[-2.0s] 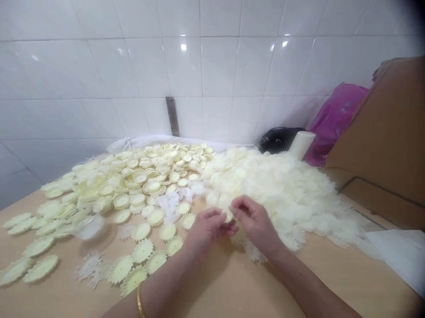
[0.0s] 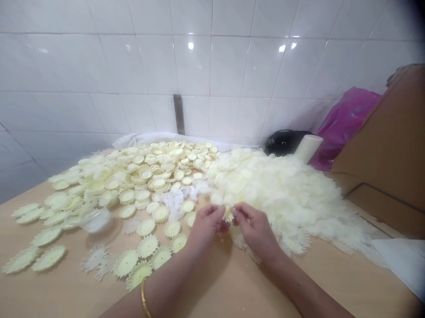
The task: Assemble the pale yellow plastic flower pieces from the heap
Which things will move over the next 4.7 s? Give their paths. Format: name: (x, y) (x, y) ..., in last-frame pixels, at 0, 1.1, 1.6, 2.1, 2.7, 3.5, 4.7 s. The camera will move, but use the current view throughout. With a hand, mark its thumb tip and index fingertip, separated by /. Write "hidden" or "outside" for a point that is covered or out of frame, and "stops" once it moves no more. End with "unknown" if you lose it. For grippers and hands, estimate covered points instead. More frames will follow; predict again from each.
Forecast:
left hand: (226, 207)/(224, 216) (223, 204)/(224, 214) (228, 211)/(224, 214) (233, 215)/(224, 221) (234, 220)/(224, 225) (229, 216)/(231, 212) (233, 214)/(230, 215)
right hand: (234, 210)/(233, 220) (228, 217)/(225, 221) (238, 207)/(234, 209) (234, 209)/(237, 218) (228, 218)/(230, 218) (250, 196)/(256, 211) (253, 202)/(248, 196)

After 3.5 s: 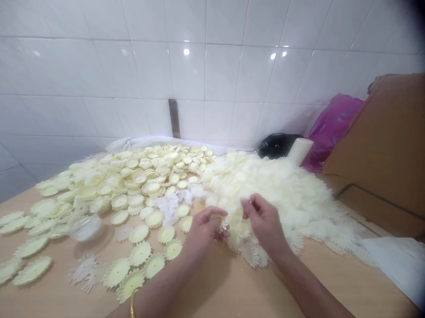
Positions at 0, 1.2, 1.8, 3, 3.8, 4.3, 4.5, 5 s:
left hand: (224, 220)/(226, 216) (228, 218)/(225, 219) (221, 211)/(211, 224) (222, 208)/(220, 222) (227, 214)/(222, 224) (226, 214)/(223, 217) (227, 216)/(223, 219) (227, 217)/(221, 226)
right hand: (244, 200)/(249, 214) (247, 205)/(242, 200) (225, 221)/(224, 213) (223, 223)/(231, 231) (252, 200)/(248, 209) (243, 201)/(247, 213) (247, 198)/(248, 211) (255, 198)/(254, 187)

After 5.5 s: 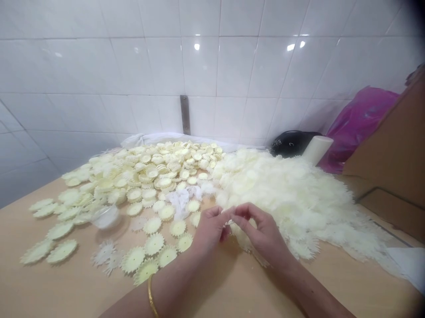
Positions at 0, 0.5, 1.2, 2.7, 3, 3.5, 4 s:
pale yellow stack of flower pieces: (229, 216) (240, 218) (245, 220) (237, 188) (240, 188) (239, 190) (238, 186)
left hand: (234, 207)/(224, 223) (241, 215)/(241, 223) (249, 215)/(246, 228) (245, 184)/(232, 197) (244, 180)/(241, 190) (243, 185)/(237, 194) (240, 181)/(236, 195)
right hand: (236, 215)/(234, 219) (243, 210)/(243, 220) (263, 198)/(262, 209) (246, 194)/(244, 192) (245, 184)/(248, 189) (281, 162)/(279, 165) (249, 165)/(246, 181)

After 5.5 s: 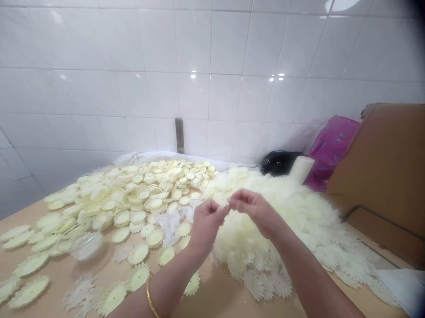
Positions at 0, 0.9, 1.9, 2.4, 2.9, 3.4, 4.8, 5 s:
pale yellow stack of flower pieces: (224, 204) (232, 206) (230, 211) (227, 211) (224, 210) (233, 216) hidden hidden
left hand: (230, 207)/(221, 217) (232, 208)/(229, 213) (230, 208)/(229, 218) (228, 209)/(228, 219) (225, 208)/(224, 218) (234, 213)/(233, 223) (194, 217)/(193, 230) (189, 251)/(190, 263)
right hand: (228, 201)/(233, 206) (232, 199)/(238, 208) (244, 192)/(247, 203) (249, 186)/(255, 195) (274, 185)/(270, 190) (252, 190)/(252, 194) (253, 196)/(253, 200) (253, 195)/(254, 200)

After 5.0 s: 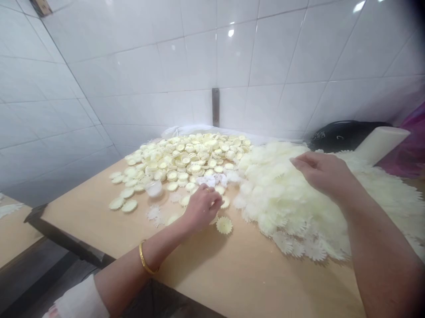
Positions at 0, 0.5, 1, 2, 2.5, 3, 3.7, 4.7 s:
pale yellow stack of flower pieces: (224, 224) (224, 224) (249, 188) (226, 201) (265, 171) (269, 165) (270, 174) (263, 181)
left hand: (224, 201)/(224, 210) (226, 232)/(226, 230) (255, 197)/(251, 183) (229, 208)/(227, 212) (262, 177)/(273, 179) (269, 167)/(266, 161) (273, 170)/(270, 173) (274, 180)/(271, 178)
right hand: (294, 163)/(295, 169) (296, 161)/(299, 169) (281, 163)/(276, 173) (273, 172)/(276, 184) (276, 156)/(273, 173) (277, 163)/(285, 170) (277, 152)/(278, 175) (299, 163)/(299, 165)

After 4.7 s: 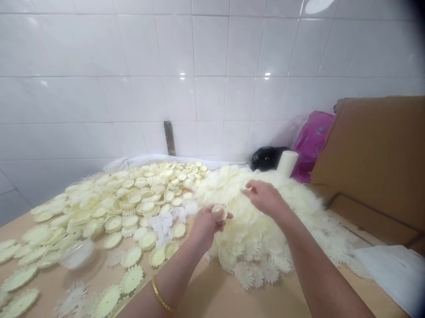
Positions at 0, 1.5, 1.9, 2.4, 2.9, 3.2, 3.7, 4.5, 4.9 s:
pale yellow stack of flower pieces: (219, 212) (222, 212) (228, 219) (223, 215) (224, 215) (226, 216) (228, 220) (210, 223) (208, 223)
left hand: (227, 210)/(225, 208) (231, 209)/(223, 216) (232, 207)/(237, 214) (237, 215)/(228, 219) (230, 207)/(230, 212) (237, 214)/(232, 215) (230, 205)/(231, 220) (221, 221)/(217, 226) (218, 220)/(217, 226)
right hand: (244, 190)/(245, 191) (224, 211)/(223, 207) (228, 204)/(232, 210) (229, 217)/(229, 212) (239, 193)/(247, 203) (231, 210)/(233, 204) (230, 211)/(234, 213) (230, 198)/(241, 207) (237, 198)/(246, 198)

